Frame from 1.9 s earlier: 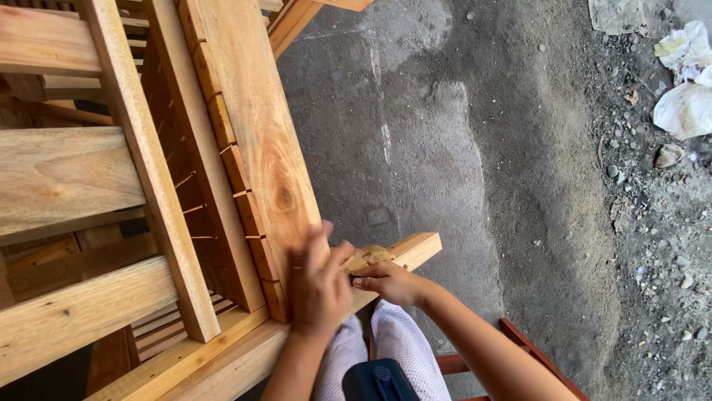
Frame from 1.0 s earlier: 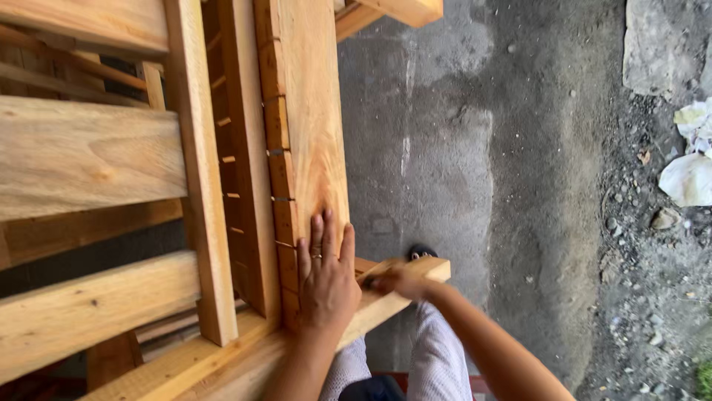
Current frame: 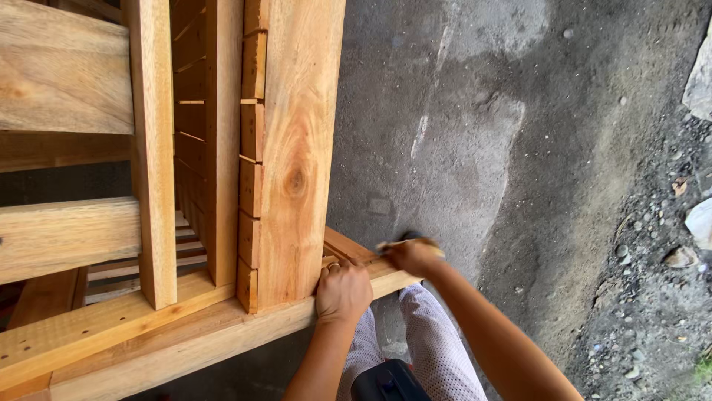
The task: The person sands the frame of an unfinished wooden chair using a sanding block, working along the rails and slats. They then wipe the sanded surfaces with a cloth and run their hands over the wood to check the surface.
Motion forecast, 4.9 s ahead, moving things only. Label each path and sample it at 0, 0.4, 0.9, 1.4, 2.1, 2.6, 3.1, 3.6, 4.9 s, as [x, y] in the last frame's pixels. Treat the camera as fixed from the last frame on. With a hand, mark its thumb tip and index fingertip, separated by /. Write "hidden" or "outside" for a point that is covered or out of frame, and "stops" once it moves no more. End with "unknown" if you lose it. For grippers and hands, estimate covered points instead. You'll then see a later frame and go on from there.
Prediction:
folded tan sandpaper sheet: [403, 247] [394, 257] [396, 260] [360, 188] [300, 153] [331, 126] [310, 151] [321, 135] [318, 175]
left hand: [354, 271]/[348, 271] [353, 271]/[348, 273] [354, 267]/[348, 267] [309, 277]/[314, 262] [186, 142]/[113, 75] [195, 150]/[144, 83] [195, 162]/[146, 95] [190, 159]/[143, 97] [179, 149]/[144, 101]
right hand: [398, 263]/[391, 257] [390, 272]/[380, 261] [390, 286]/[379, 270] [375, 211]/[372, 179] [270, 198]/[304, 149] [300, 115]/[310, 80] [257, 150]/[284, 95] [260, 125]/[289, 71] [265, 161]/[294, 111]

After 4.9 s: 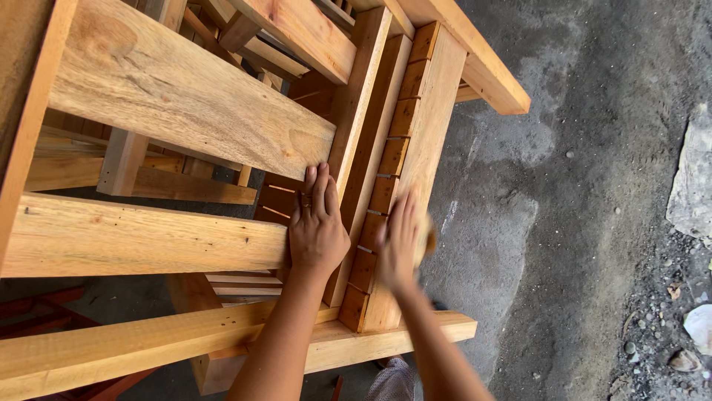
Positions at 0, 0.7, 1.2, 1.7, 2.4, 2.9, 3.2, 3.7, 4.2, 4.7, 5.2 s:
folded tan sandpaper sheet: [419, 236] [414, 234] [418, 224] [403, 306] [405, 223] [415, 195] [387, 304] [404, 224] [438, 139] [394, 257] [416, 205]
left hand: [334, 206]/[326, 174] [332, 207]/[324, 172] [330, 207]/[323, 172] [332, 206]/[325, 168] [329, 209]/[324, 173] [330, 211]/[325, 173] [329, 209]/[325, 173] [327, 210]/[324, 172] [329, 210]/[322, 174] [335, 216]/[331, 179] [398, 140]/[397, 111]
right hand: [382, 222]/[409, 192] [372, 225]/[397, 193] [374, 205]/[403, 176] [386, 314]/[391, 283] [385, 247]/[393, 220] [394, 220]/[402, 194] [368, 337]/[374, 305] [383, 255]/[392, 224] [410, 157]/[425, 134] [375, 294]/[383, 260] [394, 240]/[400, 205]

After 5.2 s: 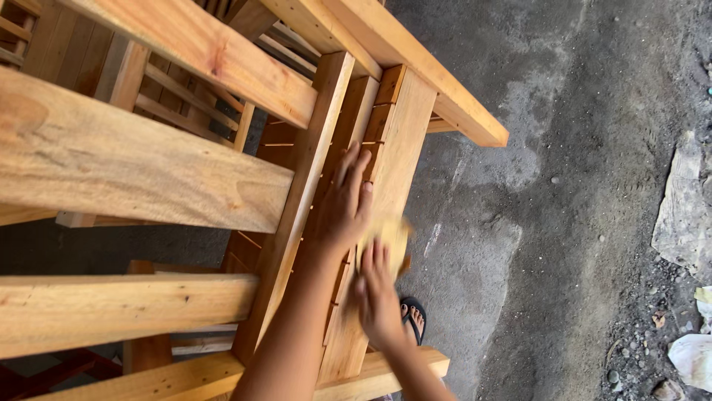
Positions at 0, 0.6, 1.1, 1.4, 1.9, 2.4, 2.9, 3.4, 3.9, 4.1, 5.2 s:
folded tan sandpaper sheet: [385, 245] [406, 122] [407, 106] [403, 133] [402, 126] [417, 96] [413, 88] [409, 94] [409, 82] [402, 122] [400, 128]
left hand: [365, 182]/[365, 152] [359, 156]/[345, 124] [357, 171]/[341, 135] [356, 170]/[341, 133] [354, 171]/[342, 135] [356, 166]/[346, 132] [358, 165]/[347, 130] stops
right hand: [362, 280]/[369, 245] [382, 149]/[392, 116] [376, 128]/[393, 98] [375, 149]/[392, 116] [371, 143]/[391, 108] [377, 109]/[386, 80] [382, 107]/[388, 82] [390, 102]/[392, 79] [393, 105]/[386, 91] [386, 121]/[376, 104] [385, 134]/[375, 117]

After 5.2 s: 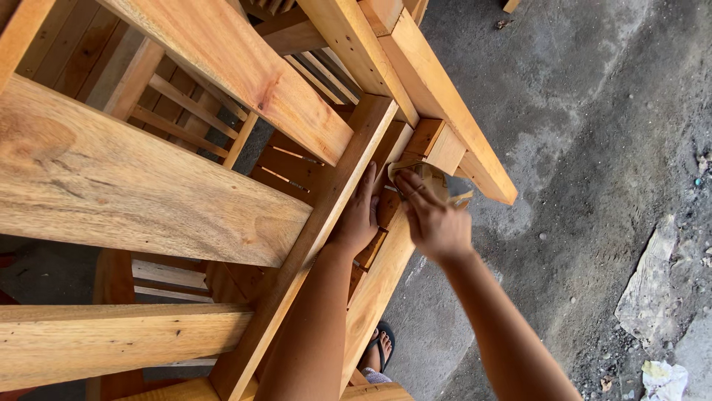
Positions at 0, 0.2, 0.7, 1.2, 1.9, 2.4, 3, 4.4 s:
folded tan sandpaper sheet: [426, 184] [428, 175] [440, 131] [440, 150] [435, 169] [411, 217] [407, 228] [416, 251]
left hand: [376, 201]/[371, 163] [376, 206]/[371, 163] [375, 199]/[372, 165] [372, 201]/[367, 167] [365, 211]/[362, 171] [362, 204]/[360, 170] stops
right hand: [410, 187]/[402, 166] [409, 187]/[402, 169] [420, 160]/[424, 125] [415, 178]/[428, 146] [399, 189]/[424, 164] [384, 241]/[397, 209] [382, 248]/[397, 218] [383, 261]/[411, 233]

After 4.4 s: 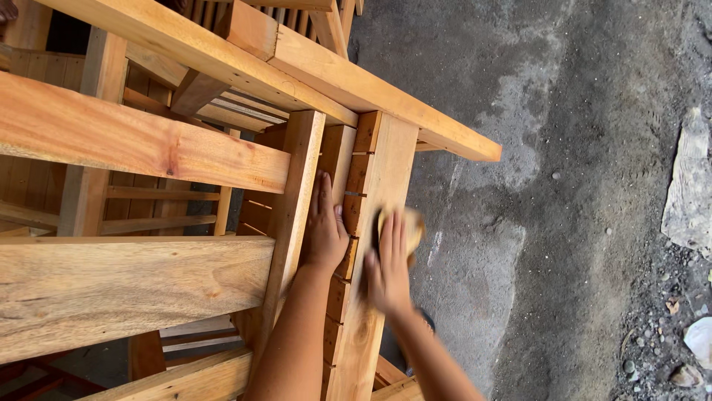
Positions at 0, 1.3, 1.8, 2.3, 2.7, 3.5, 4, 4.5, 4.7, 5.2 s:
folded tan sandpaper sheet: [400, 234] [409, 145] [379, 211] [404, 141] [371, 299] [360, 345] [356, 357] [360, 351] [353, 375] [377, 333]
left hand: [338, 205]/[325, 173] [338, 205]/[324, 174] [338, 205]/[322, 172] [338, 204]/[323, 173] [339, 205]/[324, 174] [339, 228]/[323, 194] [298, 356]/[314, 321] [308, 362]/[330, 325] [304, 347]/[331, 313] [332, 329]/[329, 307]
right hand: [371, 254]/[391, 217] [395, 159]/[411, 127] [369, 225]/[393, 191] [386, 159]/[410, 135] [358, 322]/[372, 284] [344, 366]/[361, 325] [339, 383]/[360, 347] [348, 390]/[351, 356] outside/[341, 375] [353, 369]/[366, 339]

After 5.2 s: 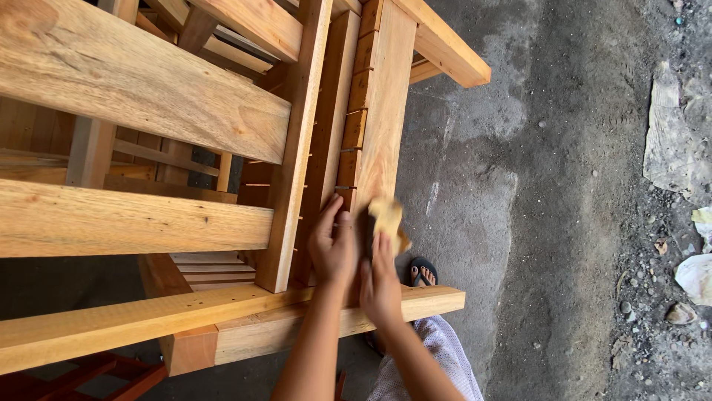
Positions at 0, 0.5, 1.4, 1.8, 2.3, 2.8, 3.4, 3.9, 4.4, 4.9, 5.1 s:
folded tan sandpaper sheet: [387, 224] [396, 206] [376, 237] [377, 242] [399, 181] [392, 236] [386, 256] [368, 195] [362, 26] [323, 99] [330, 67]
left hand: [346, 213]/[341, 196] [344, 214]/[344, 196] [334, 219]/[345, 196] [329, 220]/[343, 197] [330, 222]/[341, 198] [335, 221]/[341, 199] [347, 226]/[342, 201] [348, 224]/[345, 199] [347, 218]/[340, 197] [337, 214]/[312, 201] [332, 208]/[302, 198]
right hand: [366, 259]/[377, 231] [380, 237]/[388, 215] [370, 281]/[370, 250] [371, 290]/[371, 253] [382, 217]/[395, 193] [378, 264]/[384, 240] [374, 293]/[379, 268] [365, 235]/[369, 204] [362, 83]/[353, 53] [357, 105]/[330, 97] [356, 97]/[333, 100]

